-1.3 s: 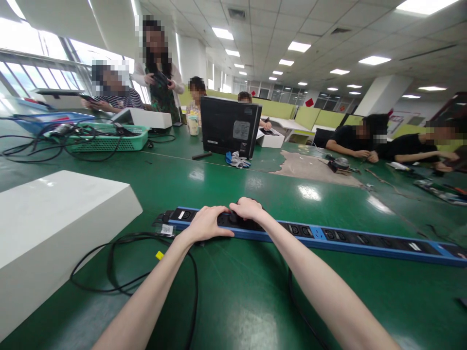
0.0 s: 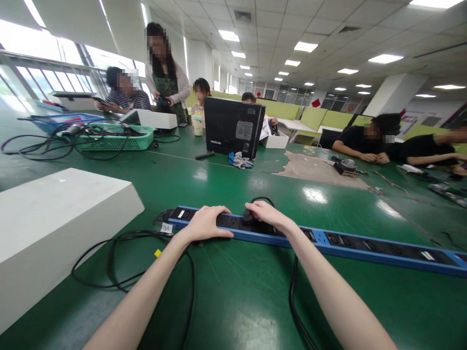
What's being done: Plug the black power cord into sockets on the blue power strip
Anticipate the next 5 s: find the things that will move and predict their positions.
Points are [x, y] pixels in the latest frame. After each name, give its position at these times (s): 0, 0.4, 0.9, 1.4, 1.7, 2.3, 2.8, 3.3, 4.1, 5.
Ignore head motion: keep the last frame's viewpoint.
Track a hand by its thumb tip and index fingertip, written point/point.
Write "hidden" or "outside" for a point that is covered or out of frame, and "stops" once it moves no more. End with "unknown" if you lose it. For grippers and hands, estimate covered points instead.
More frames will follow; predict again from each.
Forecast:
black power cord with plug: [296, 267] [296, 268] [297, 270] [299, 277] [298, 279] [297, 279] [298, 282] [295, 282] [297, 287] [298, 286]
left hand: [232, 236]/[231, 215] [232, 236]/[232, 214] [249, 218]/[251, 211] [246, 237]/[246, 213] [244, 238]/[244, 215] stops
right hand: [246, 204]/[253, 215] [243, 207]/[251, 214] [245, 207]/[253, 216] [245, 207]/[251, 214] [246, 209]/[251, 216] [247, 215]/[248, 216] [247, 215]/[247, 215] [250, 208]/[251, 215] [243, 217]/[252, 219] [245, 216]/[257, 218]

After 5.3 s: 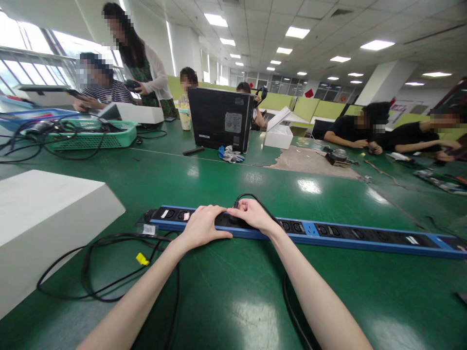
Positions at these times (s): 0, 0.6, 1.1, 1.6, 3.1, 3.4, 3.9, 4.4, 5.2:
black power cord with plug: [285, 282] [291, 261] [299, 263] [305, 270] [305, 286] [300, 290] [298, 291] stops
right hand: [231, 211]/[244, 213] [263, 185]/[265, 196] [291, 186]/[296, 198] [288, 207]/[296, 209] [285, 222]/[290, 233] [282, 221]/[289, 231] [277, 224]/[288, 231] [279, 218]/[288, 228] [276, 219]/[285, 226]

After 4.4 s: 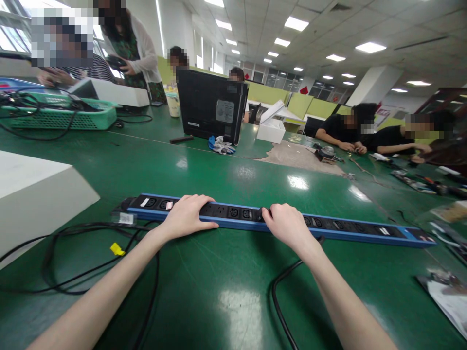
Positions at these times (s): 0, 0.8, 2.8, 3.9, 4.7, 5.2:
right hand: [266, 208]/[274, 219] [262, 210]/[271, 217] [260, 214]/[269, 222] [255, 209]/[262, 216] [259, 211]/[266, 219] [259, 211]/[268, 219]

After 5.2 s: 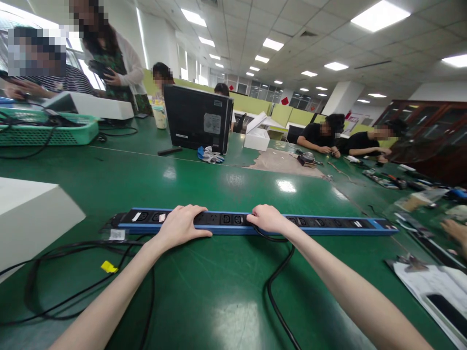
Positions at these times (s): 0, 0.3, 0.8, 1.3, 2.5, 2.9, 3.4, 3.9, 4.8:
black power cord with plug: [277, 272] [276, 274] [289, 274] [314, 270] [317, 276] [316, 278] [318, 279] [315, 279] [318, 272]
left hand: [212, 233]/[209, 211] [212, 233]/[209, 211] [214, 232]/[211, 211] [296, 227]/[287, 216] [284, 231]/[277, 214] stops
right hand: [249, 215]/[258, 223] [253, 210]/[261, 220] [307, 205]/[305, 214] [319, 199]/[312, 205] [292, 214]/[292, 214] [288, 216]/[289, 215] stops

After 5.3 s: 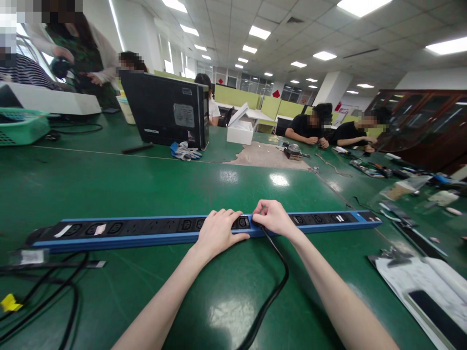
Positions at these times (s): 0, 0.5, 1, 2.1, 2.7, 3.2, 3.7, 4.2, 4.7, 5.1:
black power cord with plug: [281, 284] [276, 276] [305, 284] [304, 286] [303, 290] [302, 288] [300, 292] [312, 284] stops
left hand: [250, 236]/[244, 215] [251, 236]/[245, 214] [251, 235]/[245, 214] [250, 234]/[245, 215] [250, 235]/[245, 215] [250, 235]/[245, 215] [250, 235]/[245, 215] [284, 234]/[275, 208] [292, 233]/[280, 216] [293, 233]/[280, 216]
right hand: [256, 217]/[257, 217] [285, 208]/[285, 206] [303, 213]/[303, 211] [292, 217]/[299, 222] [290, 217]/[298, 221] [290, 218]/[297, 222] [291, 217]/[297, 220] [301, 214]/[305, 224] [302, 217]/[309, 221] [292, 212]/[297, 220]

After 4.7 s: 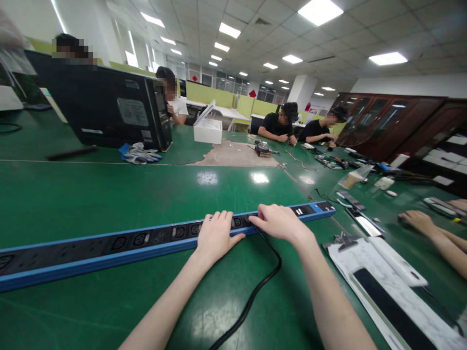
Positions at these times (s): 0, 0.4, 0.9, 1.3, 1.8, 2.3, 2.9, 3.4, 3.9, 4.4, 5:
black power cord with plug: [264, 281] [264, 282] [264, 282] [263, 281] [263, 281] [260, 275] [250, 270] [240, 266] [226, 259] [229, 262] [264, 252]
left hand: [246, 234]/[235, 218] [246, 234]/[235, 218] [246, 235]/[235, 218] [245, 234]/[235, 218] [245, 235]/[234, 219] [245, 235]/[234, 219] [245, 234]/[234, 220] [239, 233]/[248, 220] [227, 205]/[232, 206] [244, 206]/[242, 206] [272, 241]/[270, 260]
right hand: [253, 216]/[263, 219] [246, 212]/[254, 220] [247, 211]/[256, 221] [248, 218]/[258, 222] [248, 217]/[258, 223] [258, 205]/[266, 214] [282, 199]/[281, 203] [289, 192]/[280, 195] [278, 209]/[272, 205] [270, 220]/[266, 218] [291, 193]/[293, 194]

